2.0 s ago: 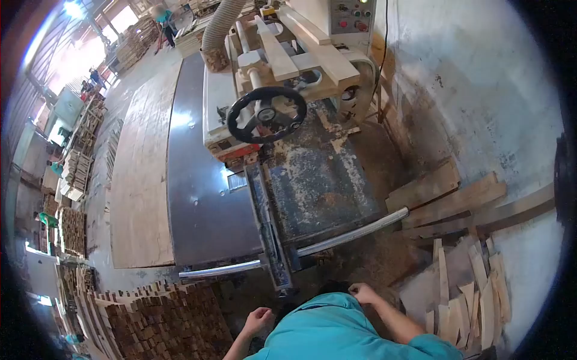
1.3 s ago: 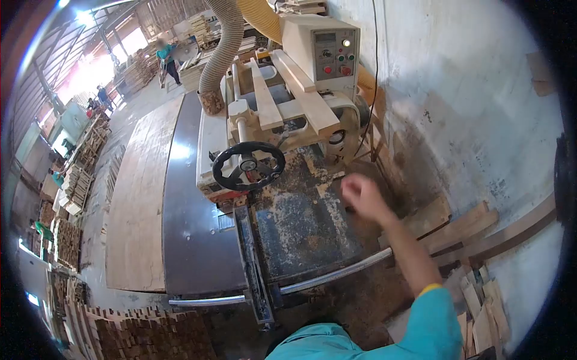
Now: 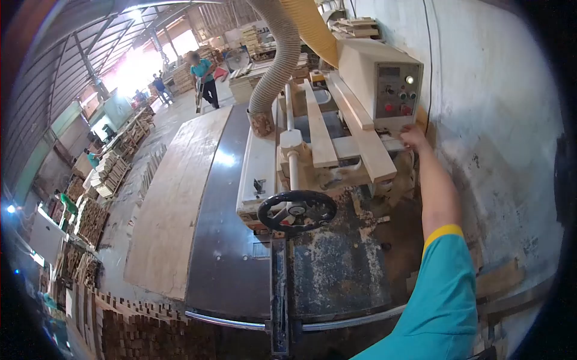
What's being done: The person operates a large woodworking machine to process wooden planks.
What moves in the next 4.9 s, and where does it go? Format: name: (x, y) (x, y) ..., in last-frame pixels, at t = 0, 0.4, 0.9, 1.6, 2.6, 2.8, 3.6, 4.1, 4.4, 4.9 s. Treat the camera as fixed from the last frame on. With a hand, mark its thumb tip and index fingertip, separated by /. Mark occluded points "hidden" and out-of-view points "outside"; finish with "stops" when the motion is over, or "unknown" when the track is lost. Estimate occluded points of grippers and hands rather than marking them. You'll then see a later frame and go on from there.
left hand: (245, 359)/(242, 358) (247, 352)/(244, 350) (242, 345)/(239, 344) (224, 338)/(221, 336) (215, 340)/(212, 339) (217, 346)/(214, 344) outside outside outside outside
right hand: (401, 134)/(405, 130) (401, 109)/(408, 104) (416, 116)/(420, 116) (396, 112)/(407, 96) (408, 120)/(406, 98) (408, 119)/(406, 99) (402, 110)/(407, 97) (396, 95)/(399, 83) (377, 69)/(384, 55) (82, 291)/(80, 256)

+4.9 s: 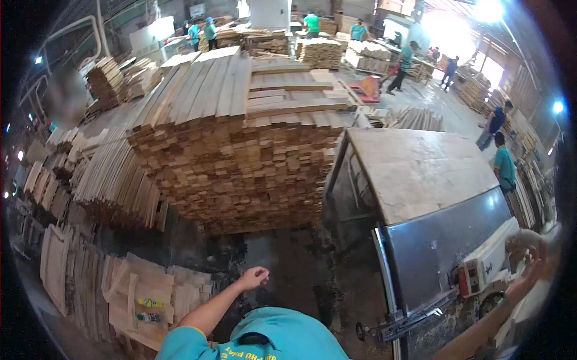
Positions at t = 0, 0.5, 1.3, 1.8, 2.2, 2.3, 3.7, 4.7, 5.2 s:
long wooden plank: (238, 85) (238, 85) (254, 73) (274, 77) (275, 89) (283, 95) (416, 187) (416, 194) (416, 194)
long wooden plank: (215, 85) (215, 85) (215, 85) (215, 85) (215, 85) (215, 85) (215, 85) (235, 86) (258, 95)
left hand: (268, 272)/(268, 274) (241, 267)/(241, 268) (229, 262)/(228, 266) (247, 209)/(246, 210) (255, 197)/(253, 199) (253, 194)/(251, 195) (237, 198)/(238, 203) (222, 155)/(226, 157) (273, 122)/(274, 128)
right hand: (539, 262)/(542, 244) (266, 202)/(255, 212) (250, 105)/(252, 104) (265, 106)/(270, 101) (267, 125)/(264, 129) (274, 138)/(272, 137) (382, 192)/(395, 188) (231, 109)/(240, 107) (281, 133)/(281, 130)

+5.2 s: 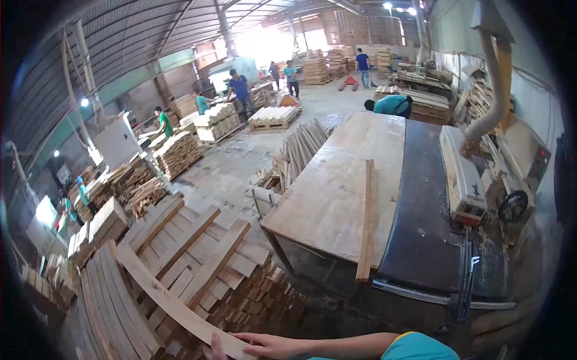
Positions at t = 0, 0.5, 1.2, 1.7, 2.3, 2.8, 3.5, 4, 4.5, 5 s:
long wooden plank: (171, 304) (279, 267) (356, 208) (357, 214) stops
pair of wooden planks: (122, 301) (122, 301) (122, 301) (122, 301) (122, 301) (126, 297) (145, 297) (145, 281) (245, 247) (336, 219)
left hand: (215, 328)/(219, 323) (286, 295)/(279, 286) (356, 250)/(345, 240) (248, 313)/(244, 309) outside (140, 347)/(152, 352) outside/(185, 354) (182, 307)/(196, 302) (241, 299)/(249, 291) (328, 269)/(317, 259)
right hand: (240, 347)/(231, 332) (319, 326)/(304, 314) (380, 291)/(373, 287) (330, 302)/(327, 298) (297, 326)/(292, 324) (292, 326)/(288, 323) (288, 328)/(285, 326) (299, 329)/(296, 326) (317, 329)/(314, 324) (370, 320)/(370, 316)

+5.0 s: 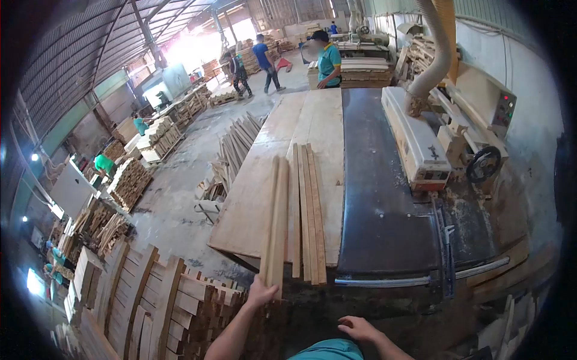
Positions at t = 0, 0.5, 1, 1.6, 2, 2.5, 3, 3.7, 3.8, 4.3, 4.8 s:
pair of wooden planks: (275, 225) (292, 211) stops
long wooden plank: (95, 335) (95, 335) (95, 335) outside outside (120, 318) (239, 255) (280, 211) stops
left hand: (277, 285)/(263, 275) (285, 272)/(276, 265) outside outside outside (188, 335)/(193, 325) (239, 307)/(237, 298) (270, 288)/(264, 280) (261, 316)/(260, 308) unknown
right hand: (339, 328)/(340, 321) (330, 318)/(332, 311) (280, 336)/(277, 331) (258, 355)/(256, 350) (263, 358)/(262, 351) (289, 352)/(288, 346) (318, 333)/(319, 324) (313, 326)/(315, 316) (303, 328)/(303, 320) (270, 342)/(267, 335) (273, 353)/(272, 345)

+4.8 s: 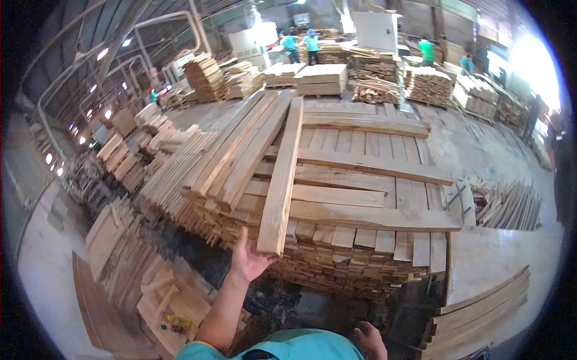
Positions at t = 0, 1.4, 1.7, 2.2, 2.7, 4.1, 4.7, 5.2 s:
long wooden plank: (282, 175) (483, 284) (490, 289) (486, 286) stops
long wooden plank: (255, 148) (255, 148) (255, 148) (255, 148) (252, 152) (443, 264) (488, 277) (491, 274)
left hand: (255, 228)/(272, 229) (448, 312)/(453, 303) (459, 319)/(466, 305) (307, 248)/(314, 232) (219, 194)/(225, 199) (372, 321)/(378, 309) (454, 300)/(459, 284) (457, 297)/(463, 282)
right hand: (355, 330)/(361, 324) outside outside (370, 337)/(373, 334) (355, 324)/(358, 320) (368, 348)/(371, 344) outside outside

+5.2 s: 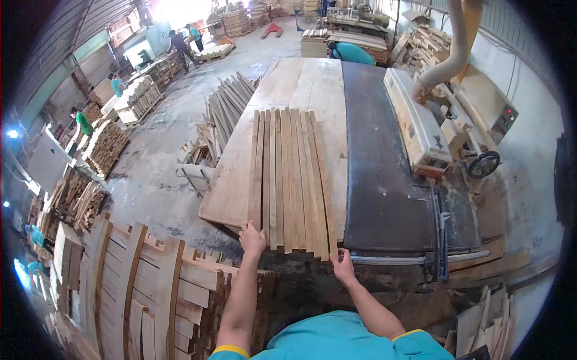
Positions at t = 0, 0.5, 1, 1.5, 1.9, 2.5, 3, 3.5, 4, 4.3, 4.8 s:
long wooden plank: (325, 183) (354, 219) (375, 218) (403, 238) (398, 236) (393, 229) (402, 253) (427, 264) stops
left hand: (264, 230)/(250, 221) (305, 241)/(300, 236) (364, 273)/(362, 263) (413, 293)/(407, 281) (403, 284)/(401, 284) (396, 275)/(392, 275) (407, 267)/(400, 254) (426, 282)/(424, 266) (434, 281)/(431, 264) (434, 281)/(432, 264) (438, 283)/(425, 273)
right hand: (332, 254)/(339, 249) (376, 299)/(361, 294) (385, 293)/(367, 286) (410, 299)/(397, 300) (410, 307)/(414, 294) (407, 303)/(410, 292) (417, 327)/(418, 321) (420, 344)/(420, 340) (422, 342)/(423, 338) (417, 341)/(424, 336) (419, 347)/(420, 342)

